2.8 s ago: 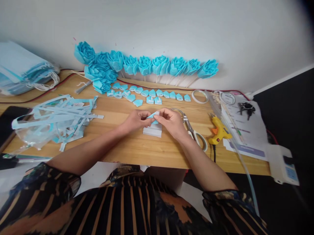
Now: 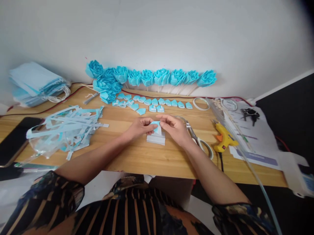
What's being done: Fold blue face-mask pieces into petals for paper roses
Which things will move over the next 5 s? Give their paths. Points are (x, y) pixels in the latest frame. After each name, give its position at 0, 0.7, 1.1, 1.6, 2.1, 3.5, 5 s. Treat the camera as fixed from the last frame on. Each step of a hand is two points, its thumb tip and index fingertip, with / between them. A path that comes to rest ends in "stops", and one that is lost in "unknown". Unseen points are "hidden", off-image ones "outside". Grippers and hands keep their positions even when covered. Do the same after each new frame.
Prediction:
left hand: (159, 126)/(153, 128) (159, 123)/(153, 126) (156, 119)/(151, 123) (158, 121)/(153, 125) (158, 121)/(154, 125) (159, 125)/(154, 128) (157, 125)/(153, 129)
right hand: (160, 123)/(155, 118) (161, 122)/(156, 114) (160, 126)/(155, 124) (156, 124)/(158, 125) (157, 124)/(156, 113) (159, 123)/(154, 118) (189, 127)/(188, 128)

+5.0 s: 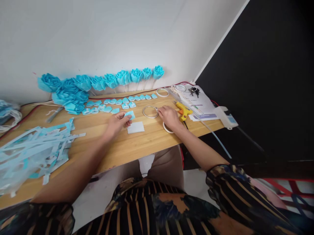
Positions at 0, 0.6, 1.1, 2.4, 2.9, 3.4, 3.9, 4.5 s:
right hand: (159, 112)/(159, 113) (161, 110)/(160, 112) (161, 107)/(160, 108) (163, 106)/(160, 107) (163, 107)/(160, 106) (159, 107)/(156, 107) (134, 114)/(130, 114) (136, 113)/(131, 114)

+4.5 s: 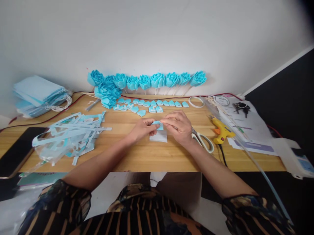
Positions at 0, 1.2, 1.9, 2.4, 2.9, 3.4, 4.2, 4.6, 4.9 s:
blue face-mask petal piece: (158, 125) (158, 123) (157, 123) (159, 126) (159, 126) (161, 122) (161, 122) (158, 119) (158, 118)
right hand: (164, 122)/(159, 122) (163, 123)/(157, 124) (162, 124)/(157, 125) (163, 123)/(160, 117) (161, 124)/(158, 118) (164, 120)/(161, 114) (163, 122)/(160, 112) (191, 111)/(188, 106) (188, 122)/(187, 122)

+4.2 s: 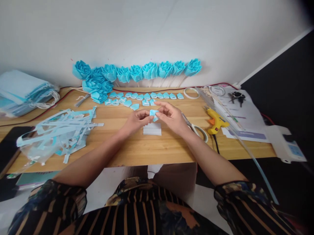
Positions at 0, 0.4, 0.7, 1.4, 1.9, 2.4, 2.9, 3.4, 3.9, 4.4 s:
right hand: (155, 114)/(152, 105) (185, 102)/(181, 97) (182, 114)/(181, 114) (183, 113)/(181, 114) (184, 110)/(184, 111) (158, 115)/(155, 116) (158, 109)/(153, 108) (158, 113)/(152, 112) stops

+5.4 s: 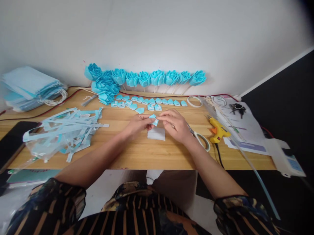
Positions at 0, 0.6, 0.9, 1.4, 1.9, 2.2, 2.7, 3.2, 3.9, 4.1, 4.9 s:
blue face-mask petal piece: (154, 119) (159, 118) (159, 119) (157, 113) (157, 117) (158, 114) (158, 117) (157, 115) (147, 136) (148, 133) hidden
left hand: (157, 119)/(155, 123) (159, 121)/(154, 124) (161, 122)/(154, 126) (157, 119)/(151, 121) (156, 117)/(152, 119) (155, 113)/(152, 119) (158, 122)/(151, 124) (156, 119)/(150, 123) (139, 106)/(138, 110) (142, 114)/(142, 116) (143, 112)/(147, 109)
right hand: (165, 120)/(157, 119) (162, 119)/(158, 110) (161, 119)/(157, 110) (161, 118)/(157, 106) (163, 119)/(161, 108) (161, 116)/(159, 107) (158, 113)/(155, 108) (159, 117)/(158, 112) (151, 136)/(144, 128) (153, 134)/(145, 127) (186, 147)/(180, 137)

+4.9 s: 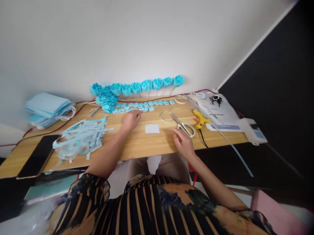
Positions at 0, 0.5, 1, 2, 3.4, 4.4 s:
white-handled scissors: (182, 125) (182, 125) (182, 125) (182, 125) (174, 130) (169, 122)
thin white tape roll: (166, 117) (166, 117) (167, 116) (177, 114) (158, 105) (159, 106)
left hand: (140, 114)/(143, 112) (144, 118)/(147, 118) (164, 121)/(165, 123) (172, 114)/(172, 117) (152, 106)/(157, 110) (155, 110)/(157, 117)
right hand: (176, 135)/(171, 129) (185, 130)/(182, 124) (183, 130)/(184, 124) (183, 111)/(175, 109) (181, 137)/(165, 127) (174, 124)/(160, 124)

